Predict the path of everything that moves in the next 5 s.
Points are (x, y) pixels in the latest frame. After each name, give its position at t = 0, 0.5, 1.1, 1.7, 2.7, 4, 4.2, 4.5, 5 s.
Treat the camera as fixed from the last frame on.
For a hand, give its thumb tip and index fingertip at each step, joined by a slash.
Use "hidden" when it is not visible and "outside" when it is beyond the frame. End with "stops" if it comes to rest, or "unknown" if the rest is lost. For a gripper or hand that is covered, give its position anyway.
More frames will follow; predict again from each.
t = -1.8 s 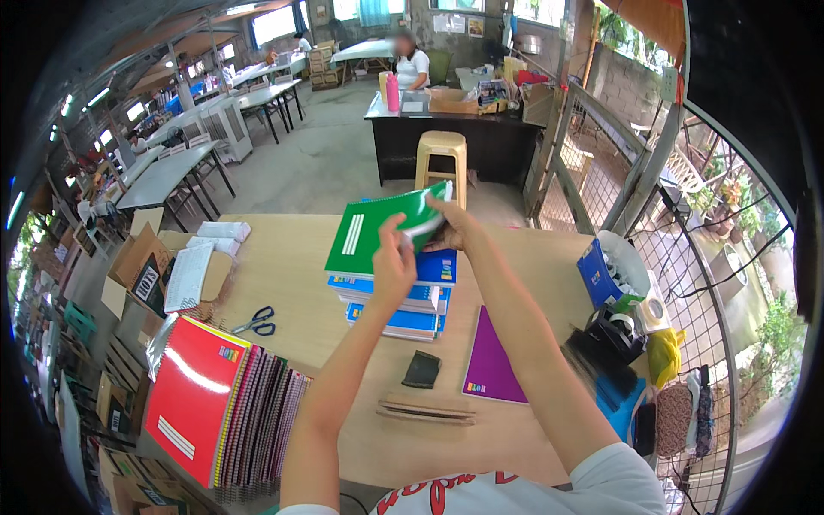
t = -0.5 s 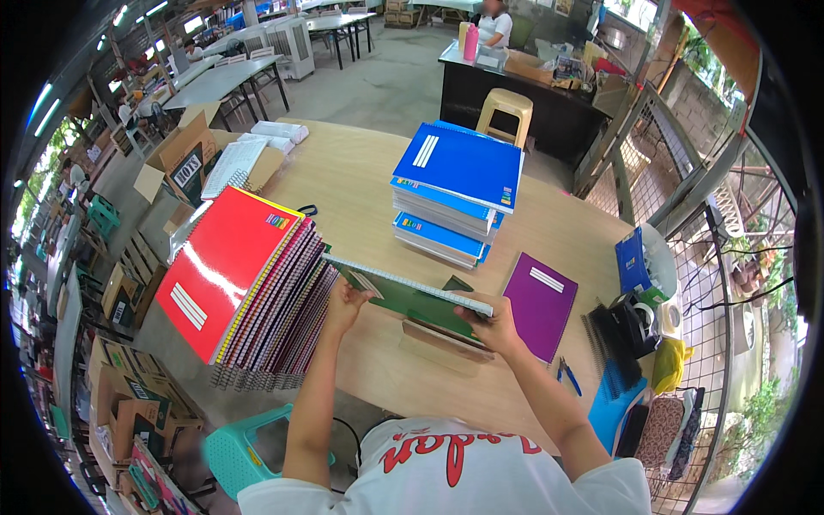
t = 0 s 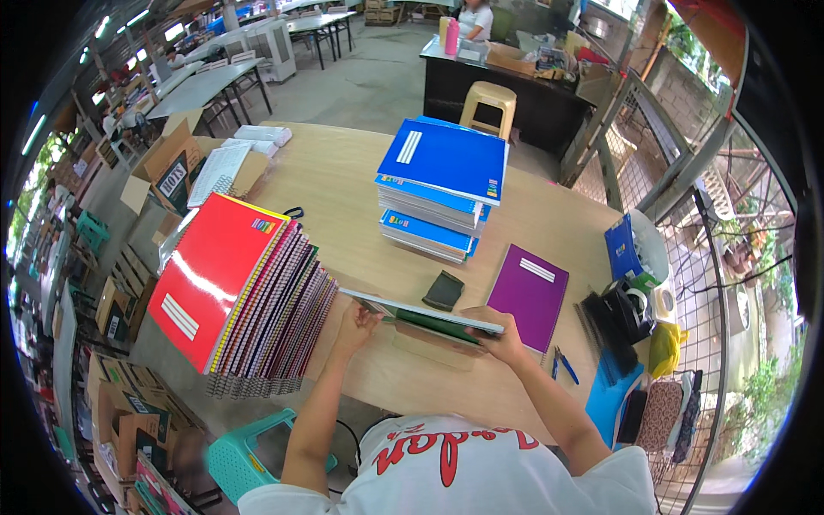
green notebook: (422, 319) (442, 331) (451, 326) (450, 330) (449, 330) (440, 328) (441, 329) (437, 328) (436, 324)
dark rubber pad: (443, 291) (443, 291) (443, 291) (443, 291) (443, 291) (443, 291) (445, 290) (533, 315) (523, 335)
black spiral coil: hidden hidden (584, 321) (594, 321) (568, 349) (530, 369) (538, 378) (524, 358) (527, 367)
left hand: (381, 318)/(376, 297) (388, 336)/(380, 302) (496, 345)/(513, 330) (504, 351)/(510, 345) (501, 359)/(507, 356) (515, 366)/(514, 357) (514, 373)/(517, 363) (492, 355)/(490, 345) (492, 357)/(488, 341)
right hand: (466, 331)/(461, 316) (470, 354)/(480, 335) (588, 331)/(591, 328) (562, 337)/(558, 325) (530, 372)/(529, 367) (495, 320)/(493, 287) (442, 313)/(435, 288) (552, 331)/(524, 317) (523, 356)/(512, 339)

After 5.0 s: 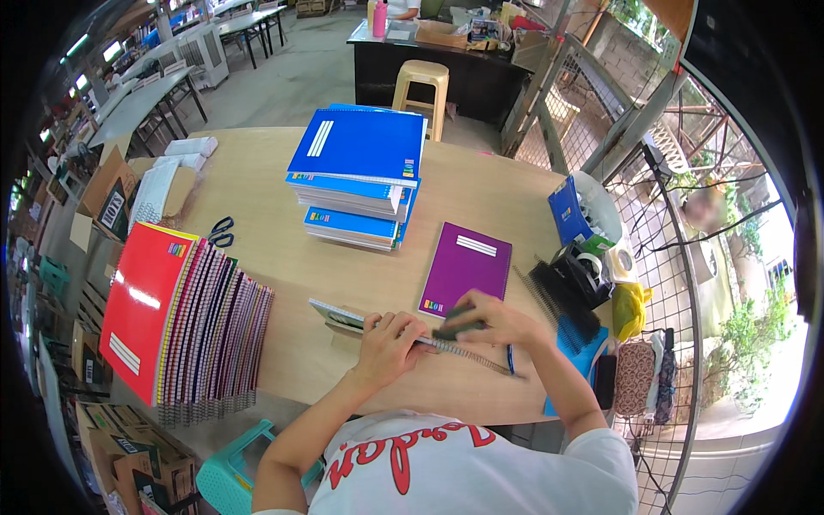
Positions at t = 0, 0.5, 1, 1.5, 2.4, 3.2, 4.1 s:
green notebook: (363, 324) (362, 329) (377, 334) (374, 329) (376, 332) (385, 332) (388, 334)
dark rubber pad: (457, 323) (444, 320) (426, 326) (405, 306) (376, 312) (351, 306) (376, 304)
black spiral coil: (469, 355) (463, 350) (447, 348) (423, 339) (411, 346) (396, 330) (391, 326)
left hand: (429, 349)/(420, 335) (428, 348)/(419, 317) (394, 336)/(374, 324) (393, 337)/(372, 322) (367, 326)/(334, 298) (367, 330)/(335, 291) (341, 311)/(331, 303)
right hand: (463, 344)/(449, 327) (454, 333)/(436, 315) (434, 332)/(417, 316) (423, 327)/(403, 313) (391, 323)/(377, 308) (366, 313)/(355, 301) (497, 340)/(517, 320)

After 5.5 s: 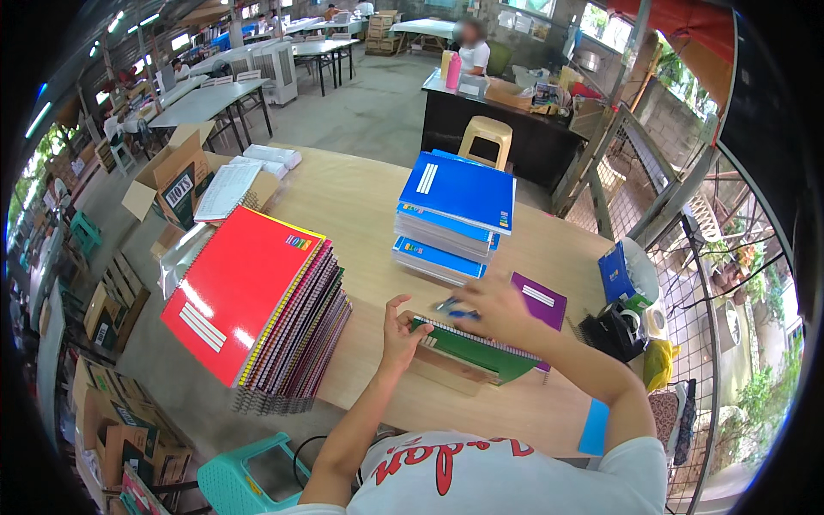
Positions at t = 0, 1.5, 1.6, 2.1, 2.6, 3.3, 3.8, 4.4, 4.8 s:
green notebook: (474, 353) (474, 355) (474, 354) (465, 352) (477, 313) (254, 195) (237, 290) (247, 280) (247, 280)
blue-handled pliers: (456, 310) (430, 303) (428, 303) (497, 293) hidden hidden hidden (577, 386) (577, 386)
black spiral coil: (476, 340) (484, 347) (483, 347) (471, 340) (475, 272) (350, 222) (272, 316) (285, 302) (285, 302)
wooden slotted holder: (456, 370) (456, 370) (456, 370) (456, 370) (456, 370) (456, 370) (456, 370) (456, 370) (450, 349)
left hand: (433, 326)/(408, 295) (422, 326)/(420, 318) (421, 326)/(420, 317) (422, 323)/(413, 308) (455, 292)/(468, 274) (164, 215)/(152, 188) (192, 277)/(190, 251) (408, 288)/(391, 241) (415, 188)/(395, 189)
right hand: (461, 317)/(459, 298) (441, 319)/(440, 312) (440, 321)/(439, 313) (494, 305)/(494, 285) (576, 372)/(592, 359) (322, 222)/(355, 142) (295, 258)/(314, 220) (423, 319)/(423, 282) (468, 371)/(461, 344)

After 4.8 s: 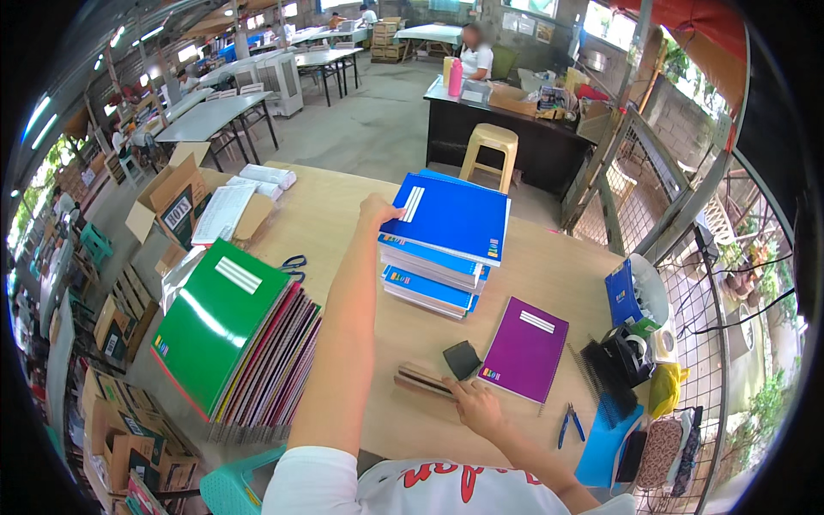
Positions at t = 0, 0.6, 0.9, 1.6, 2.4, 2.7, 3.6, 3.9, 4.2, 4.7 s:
dark blue notebook: (447, 216) (459, 271) (378, 352) (432, 376) (444, 386) (449, 384) (440, 400) (443, 399) (443, 390) (439, 391)
black spiral coil: hidden hidden hidden hidden (575, 359) (586, 356) (528, 425) (549, 402) (552, 407) (532, 412)
left hand: (400, 211)/(379, 211) (373, 272)/(360, 250) (345, 343)/(337, 326) (388, 380)/(385, 347) (487, 398)/(498, 389) (495, 399)/(504, 392) (477, 431)/(495, 424) (481, 426)/(498, 419) (496, 411)/(506, 406) (495, 415)/(504, 409)
right hand: (455, 405)/(447, 378) (511, 294)/(522, 268) (427, 365)/(429, 356) (467, 396)/(473, 383) (553, 365)/(557, 351) (578, 345)/(580, 341) (514, 431)/(512, 423) (514, 427)/(512, 422) (517, 418)/(516, 409) (510, 419)/(516, 404)

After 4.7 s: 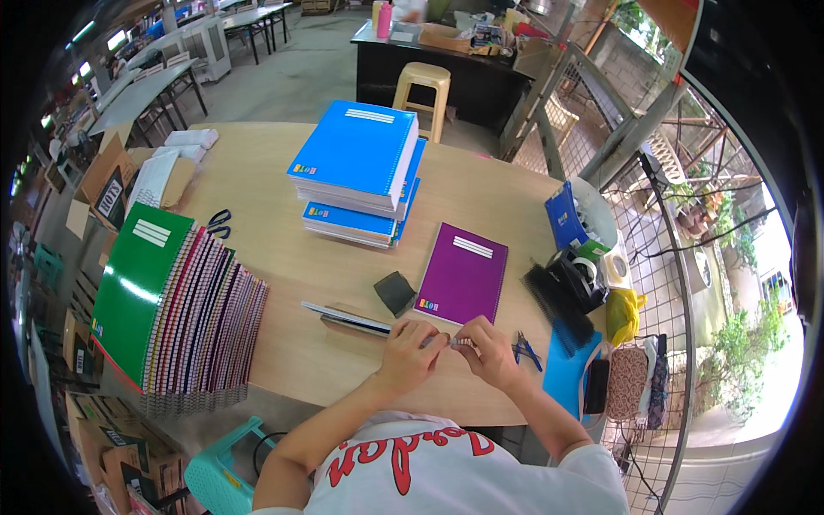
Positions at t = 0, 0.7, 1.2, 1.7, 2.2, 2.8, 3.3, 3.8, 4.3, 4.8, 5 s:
dark blue notebook: (371, 324) (369, 325) (372, 323) (372, 326) (369, 324) (386, 335) (385, 332) (376, 328) (375, 327) (378, 328) (384, 325)
dark rubber pad: (395, 292) (409, 285) (465, 318) (473, 326) (450, 324) (434, 332) (425, 310) (410, 310) (385, 316) (368, 304) (376, 295)
black spiral coil: (476, 342) (472, 344) (478, 352) (476, 349) (468, 346) (455, 359) (454, 344) (427, 339) (414, 341) (406, 334) (407, 325)
left hand: (436, 348)/(444, 340) (450, 353)/(448, 346) (439, 345)/(436, 337) (439, 348)/(434, 316) (438, 348)/(434, 315) (398, 339)/(389, 320) (407, 335)/(393, 303) (367, 315)/(310, 289) (370, 322)/(325, 293) (367, 321)/(326, 291) (365, 317)/(332, 291)
right hand: (454, 352)/(457, 334) (420, 311)/(395, 280) (466, 330)/(459, 313) (495, 332)/(463, 326) (453, 334)/(445, 316) (439, 336)/(425, 322) (427, 319)/(427, 295) (426, 306)/(400, 304) (390, 317)/(380, 306) (376, 307)/(371, 302) (376, 304)/(376, 292)

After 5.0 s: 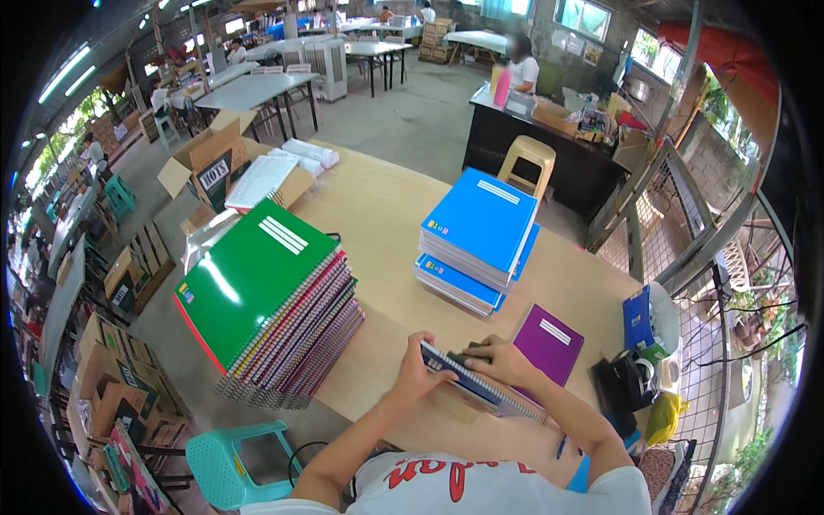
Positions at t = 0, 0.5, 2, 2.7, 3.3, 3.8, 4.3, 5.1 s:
dark blue notebook: (470, 382) (472, 386) (478, 386) (481, 388) (493, 311) (287, 239) (216, 264) (210, 246)
purple notebook: (545, 348) (545, 348) (545, 348) (545, 348) (541, 347) (575, 289) (289, 259) (268, 273)
dark rubber pad: (471, 355) (458, 347) hidden (448, 339) stops
blue-handled pliers: (564, 444) (564, 444) (439, 321) (580, 380) hidden hidden (549, 451) (549, 451)
black spiral coil: (489, 388) (478, 382) (483, 378) (488, 381) (457, 201) (240, 221) hidden hidden
left hand: (455, 371)/(432, 342) (427, 360)/(419, 338) (435, 351)/(436, 338) (434, 350)/(430, 328) (439, 243)/(438, 203) (238, 216)/(224, 206) (181, 280)/(189, 268) (178, 271)/(186, 264)
right hand: (469, 363)/(468, 352) (461, 345)/(450, 344) (451, 339)/(437, 331) (570, 383)/(585, 376) (555, 355)/(566, 346) (608, 302)/(658, 269) (325, 268)/(372, 244) (336, 208)/(335, 226)

